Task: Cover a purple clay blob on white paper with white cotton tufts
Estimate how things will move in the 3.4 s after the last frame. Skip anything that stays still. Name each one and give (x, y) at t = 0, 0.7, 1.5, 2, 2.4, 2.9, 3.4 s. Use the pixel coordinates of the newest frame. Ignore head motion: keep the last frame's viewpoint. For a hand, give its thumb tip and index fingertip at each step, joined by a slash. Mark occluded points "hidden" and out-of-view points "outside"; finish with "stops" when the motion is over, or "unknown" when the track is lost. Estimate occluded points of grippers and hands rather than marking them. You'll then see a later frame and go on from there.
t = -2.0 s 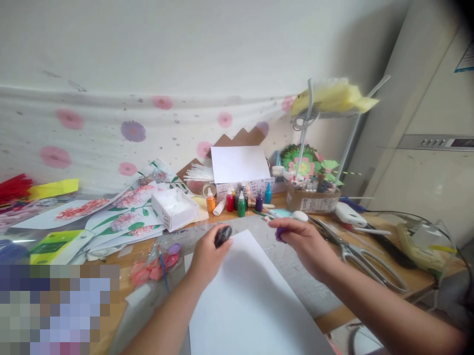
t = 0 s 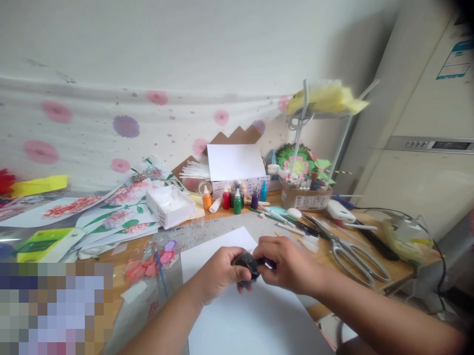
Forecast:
black clay in plastic wrapper: (247, 266) (245, 261) (245, 258) (244, 259) (240, 251) (237, 254) (198, 224)
purple clay blob: (270, 263) (275, 251) (279, 241) (296, 229) (278, 227) hidden hidden
left hand: (253, 273)/(254, 271) (254, 267)/(250, 267) (251, 265)/(247, 266) (251, 266)/(248, 265) (247, 258)/(247, 252) (246, 258)/(249, 251) (201, 224)/(197, 218)
right hand: (264, 265)/(256, 269) (272, 251)/(266, 254) (266, 249)/(259, 243) (274, 230)/(277, 232) (269, 232)/(261, 224) (259, 264)/(239, 257) (275, 225)/(274, 236)

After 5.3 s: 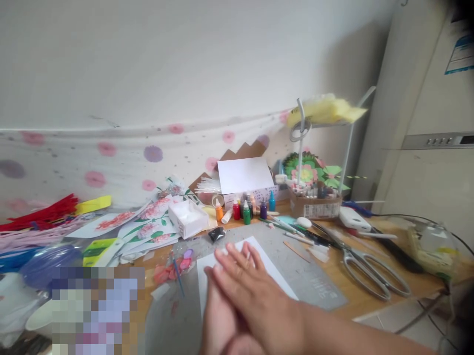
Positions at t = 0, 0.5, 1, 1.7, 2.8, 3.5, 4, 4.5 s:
purple clay blob: hidden hidden hidden (247, 283) (237, 282) (234, 293) stops
left hand: (220, 277)/(240, 253) (202, 262)/(227, 234) unknown
right hand: (218, 351)/(210, 274) (214, 347)/(193, 308) (210, 354)/(191, 300) (239, 313)/(228, 268) (241, 293)/(235, 282) (243, 300)/(231, 295) (242, 300)/(232, 300) (244, 297)/(235, 300)

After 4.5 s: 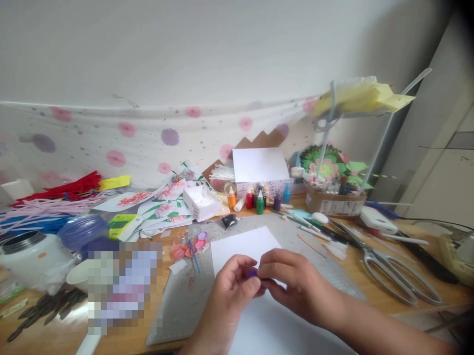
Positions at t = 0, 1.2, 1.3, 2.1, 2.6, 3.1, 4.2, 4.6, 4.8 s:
black clay in plastic wrapper: (230, 221) (230, 221) (230, 221) (230, 221) (230, 221) (230, 221) (232, 218) (257, 220) (263, 231)
purple clay blob: (253, 273) (254, 268) (252, 270) (245, 278) (233, 272) (226, 274) (240, 235) (244, 226) (249, 236)
left hand: (260, 275)/(257, 271) (260, 266)/(263, 274) (262, 268)/(261, 278) (261, 272)/(259, 281) (238, 257)/(235, 253) (222, 246)/(227, 270) (237, 226)/(228, 217) (260, 227)/(254, 211) (271, 242)/(264, 224)
right hand: (266, 281)/(257, 282) (273, 265)/(259, 261) (272, 268)/(258, 263) (273, 279)/(269, 279) (273, 261)/(266, 254) (273, 260)/(267, 259) (291, 229)/(283, 225) (293, 223)/(292, 219) (286, 232)/(284, 229)

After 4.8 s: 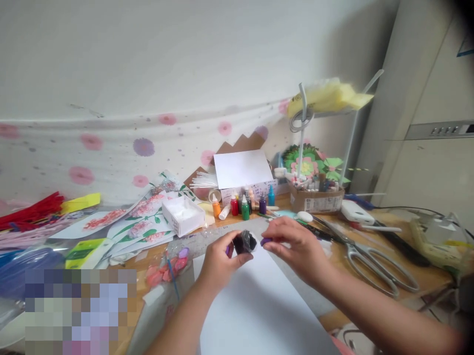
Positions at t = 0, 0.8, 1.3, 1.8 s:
black clay in plastic wrapper: (244, 243) (235, 247) (234, 247) (277, 208)
left hand: (253, 254)/(246, 235) (249, 256)/(242, 250) (248, 256)/(239, 251) (232, 245)/(232, 234)
right hand: (265, 243)/(264, 240) (254, 261)/(242, 246) (244, 258)/(239, 241) (280, 205)/(282, 200)

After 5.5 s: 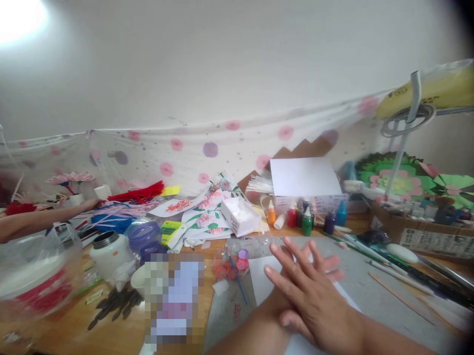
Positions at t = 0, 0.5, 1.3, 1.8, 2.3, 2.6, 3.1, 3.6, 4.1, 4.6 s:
purple clay blob: hidden hidden hidden hidden hidden hidden (305, 268) (312, 268) (316, 267) (317, 270)
right hand: (279, 321)/(265, 269) (279, 315)/(266, 265) (283, 312)/(273, 260) (280, 322)/(267, 268) (279, 318)/(265, 268) (284, 309)/(271, 261) (306, 271)/(293, 252) (308, 268)/(300, 251) (310, 270)/(302, 256) (309, 276)/(305, 259)

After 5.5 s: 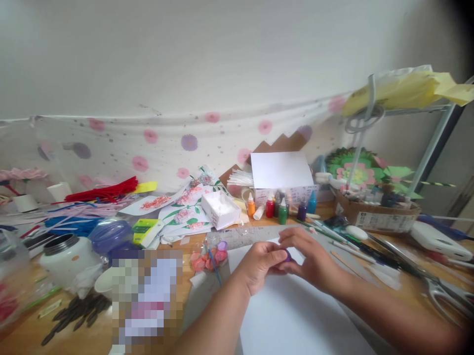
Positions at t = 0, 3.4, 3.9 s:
purple clay blob: (287, 256) (273, 282) (270, 286)
right hand: (280, 267)/(280, 251) (283, 295)/(266, 277) (288, 329)/(266, 282)

